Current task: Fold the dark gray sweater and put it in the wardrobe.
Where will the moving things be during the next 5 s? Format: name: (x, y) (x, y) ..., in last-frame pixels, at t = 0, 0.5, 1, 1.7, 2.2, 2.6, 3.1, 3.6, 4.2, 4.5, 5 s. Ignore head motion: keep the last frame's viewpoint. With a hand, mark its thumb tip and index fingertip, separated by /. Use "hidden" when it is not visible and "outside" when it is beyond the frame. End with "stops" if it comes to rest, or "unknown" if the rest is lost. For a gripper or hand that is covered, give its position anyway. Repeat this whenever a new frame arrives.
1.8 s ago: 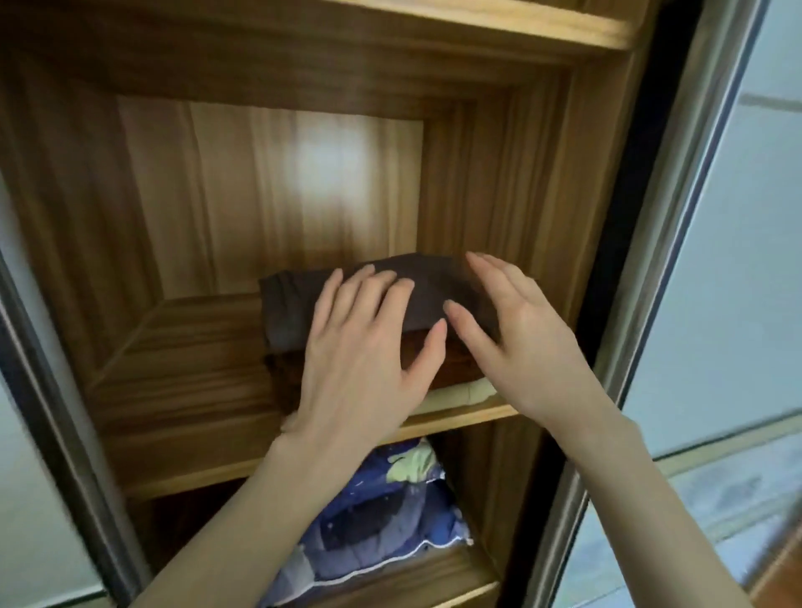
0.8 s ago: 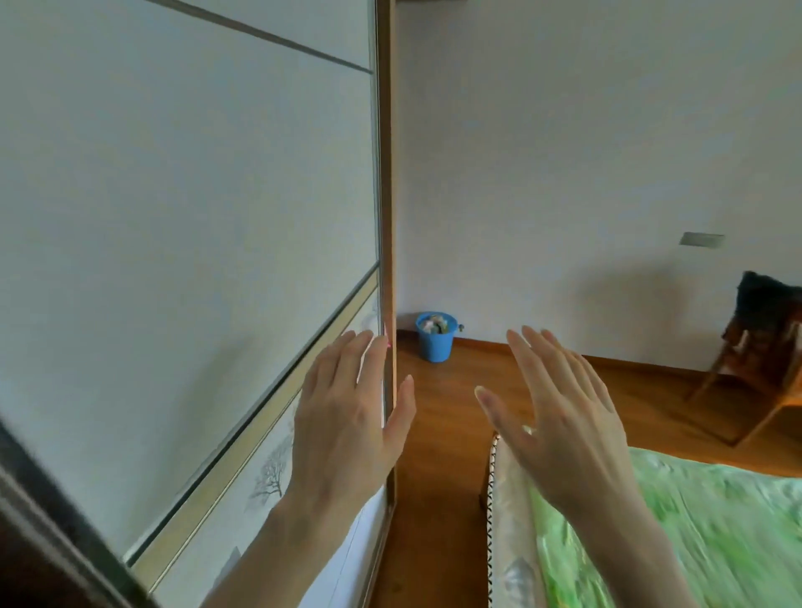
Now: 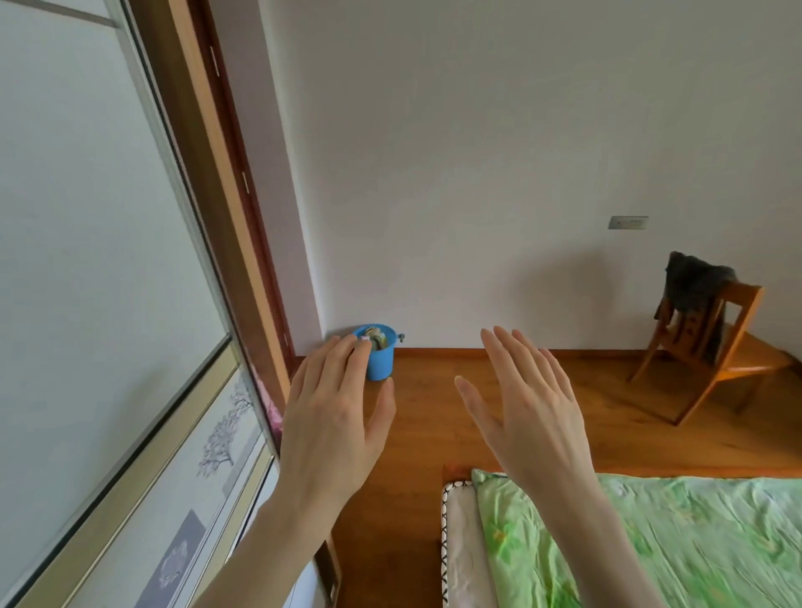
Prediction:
dark gray knit sweater: (695, 286) (695, 286) (695, 286) (695, 286) (695, 286) (695, 286) (695, 286) (695, 286) (695, 281) (689, 266) (703, 239)
left hand: (385, 381)/(365, 346) (406, 281)/(397, 261) (441, 246)/(437, 235) (521, 211)/(522, 205) (581, 203)/(584, 200) (607, 204)/(611, 203) (659, 226)/(662, 225) (669, 259)/(668, 262) (677, 275)/(678, 277) (684, 247)/(681, 256) (708, 223)/(705, 227)
right hand: (464, 378)/(491, 334) (448, 281)/(472, 259) (471, 249)/(494, 234) (545, 221)/(566, 218) (596, 207)/(619, 202) (622, 212)/(644, 210) (672, 238)/(693, 239) (681, 270)/(699, 278) (694, 279)/(694, 276) (707, 258)/(710, 261) (722, 222)/(730, 214)

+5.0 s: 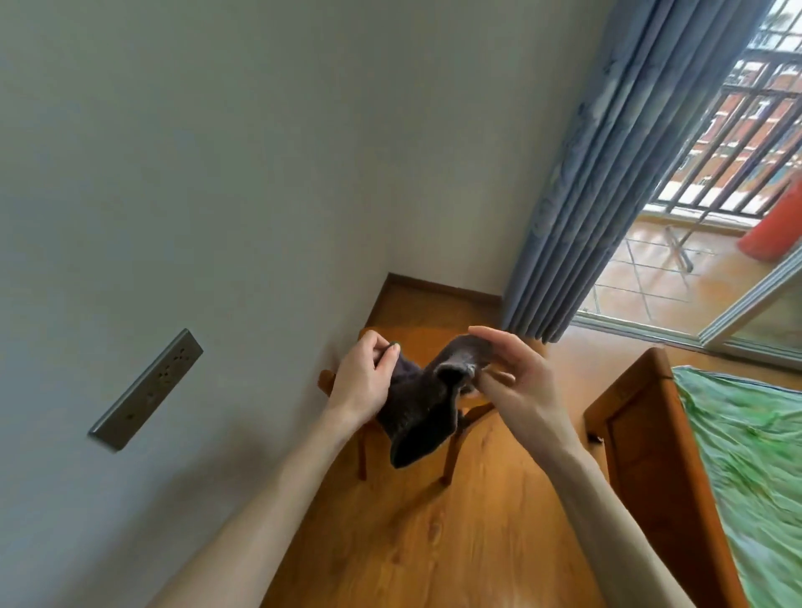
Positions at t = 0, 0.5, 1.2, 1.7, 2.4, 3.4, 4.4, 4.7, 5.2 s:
dark gray knit sweater: (426, 399) (501, 282) (698, 305) outside hidden hidden outside outside outside
left hand: (394, 342)/(392, 353) (503, 331)/(489, 280) (676, 160)/(672, 178) outside outside unknown
right hand: (473, 373)/(469, 338) (540, 200)/(540, 228) outside unknown

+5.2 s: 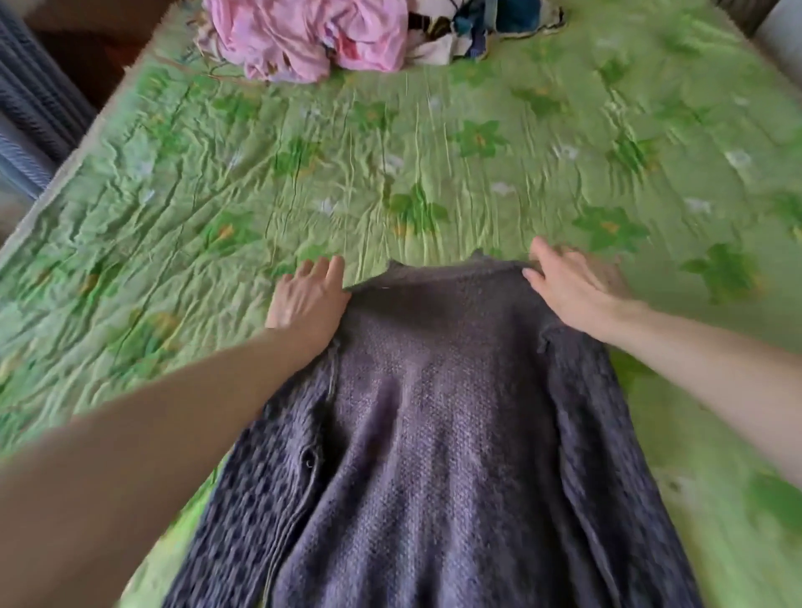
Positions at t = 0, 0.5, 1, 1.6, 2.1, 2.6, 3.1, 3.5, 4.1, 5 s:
dark gray knit sweater: (445, 483) (445, 499) (445, 499) (451, 512) (475, 529) (478, 519) (450, 515) (453, 560) (443, 550) (329, 581)
left hand: (340, 289)/(332, 270) (416, 347)/(402, 296) (446, 354)/(435, 308) (608, 411)/(580, 360) (662, 429)/(620, 362) (676, 429)/(633, 371) (693, 442)/(648, 379) (596, 435)/(563, 382) (267, 462)/(253, 442) outside
right hand: (536, 268)/(545, 262) (480, 342)/(483, 303) (482, 335)/(478, 299) (684, 437)/(669, 437) outside outside outside (690, 459)/(681, 416) (327, 447)/(329, 399) (214, 407)/(223, 384)

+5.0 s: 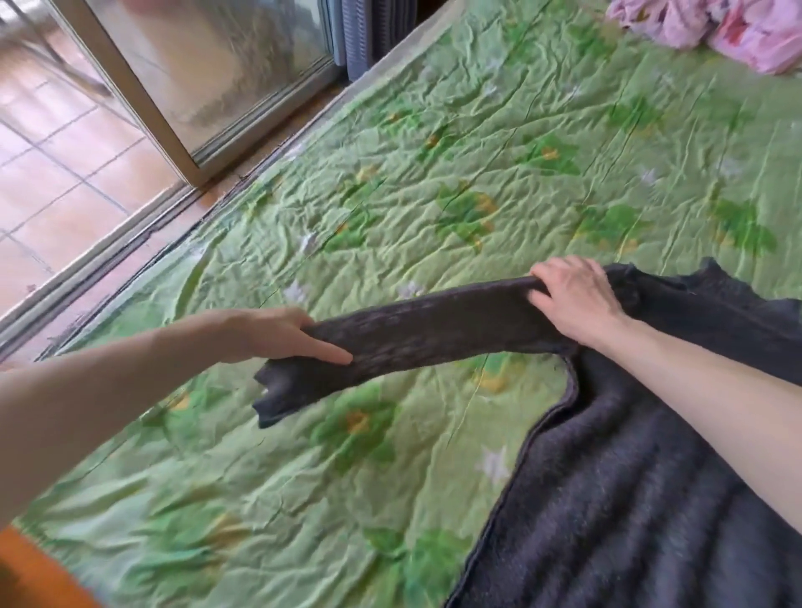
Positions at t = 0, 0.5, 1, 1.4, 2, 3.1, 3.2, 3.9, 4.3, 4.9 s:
dark gray knit sweater: (664, 470) (654, 455) (664, 464) (731, 477) (695, 493) (675, 476) (675, 476) (612, 456) (632, 460) (661, 481)
left hand: (353, 362)/(328, 364) (284, 317)/(274, 322) (426, 316)/(424, 309) (573, 273)/(565, 278) (643, 300)/(590, 297) (668, 349)/(663, 300) (702, 369)/(700, 322) outside outside outside
right hand: (528, 291)/(535, 277) (474, 311)/(516, 290) (429, 365)/(453, 287) (599, 342)/(612, 304) outside outside outside outside outside outside

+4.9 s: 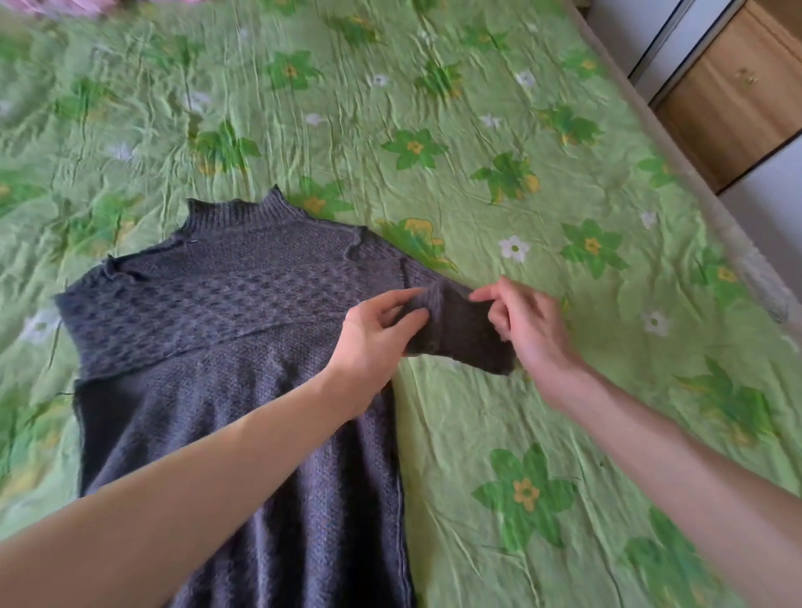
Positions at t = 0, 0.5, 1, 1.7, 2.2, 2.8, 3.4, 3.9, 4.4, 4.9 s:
dark gray knit sweater: (244, 420) (257, 422) (282, 409) (296, 408) (294, 399) (303, 419) (320, 456) (320, 456) (320, 456) (313, 452)
left hand: (416, 317)/(426, 298) (243, 276)/(233, 264) (69, 290)/(81, 313) (105, 317)/(100, 320) (122, 296)/(108, 278) (130, 299)/(138, 283) (196, 350)/(207, 301) (213, 558)/(210, 489) outside/(169, 585) outside
right hand: (500, 284)/(474, 302) (410, 289)/(404, 278) (322, 248)/(331, 245) (317, 282)/(320, 241) (302, 262)/(319, 217) (338, 257)/(321, 249) (295, 324)/(286, 277) (310, 520)/(313, 456) outside/(362, 561) outside

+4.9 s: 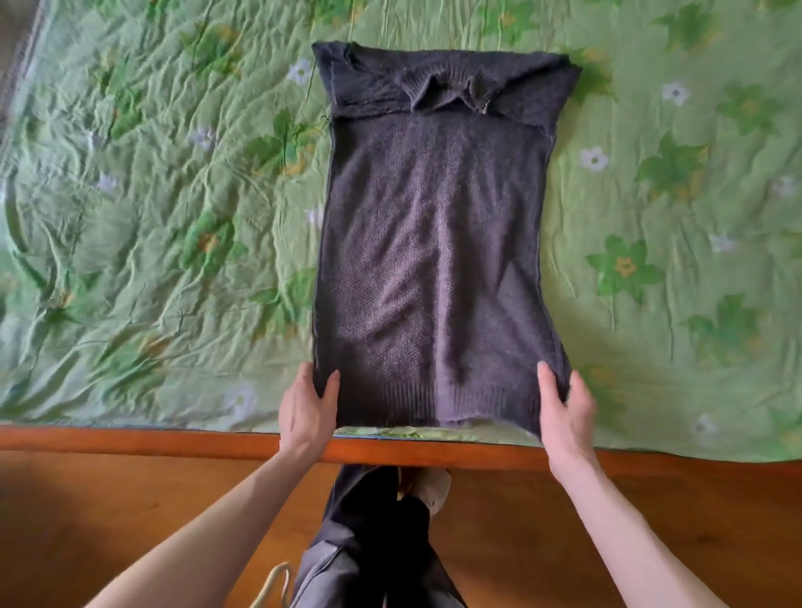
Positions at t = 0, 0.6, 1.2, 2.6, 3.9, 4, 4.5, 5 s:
dark gray knit sweater: (439, 244) (439, 252) (443, 204) (439, 184) (449, 141) (447, 136) (448, 131) (438, 128)
left hand: (332, 373)/(318, 381) (325, 344)/(316, 360) (323, 162)/(324, 168) (356, 260)/(363, 212) (298, 81)/(299, 103) (299, 67)/(298, 88) (348, 64)/(335, 55) (412, 133)/(399, 90)
right hand: (540, 367)/(542, 374) (545, 385)/(545, 371) (559, 188)/(560, 166) (505, 267)/(500, 215) (589, 76)/(594, 88) (580, 59)/(587, 72) (560, 70)/(581, 58) (453, 115)/(462, 83)

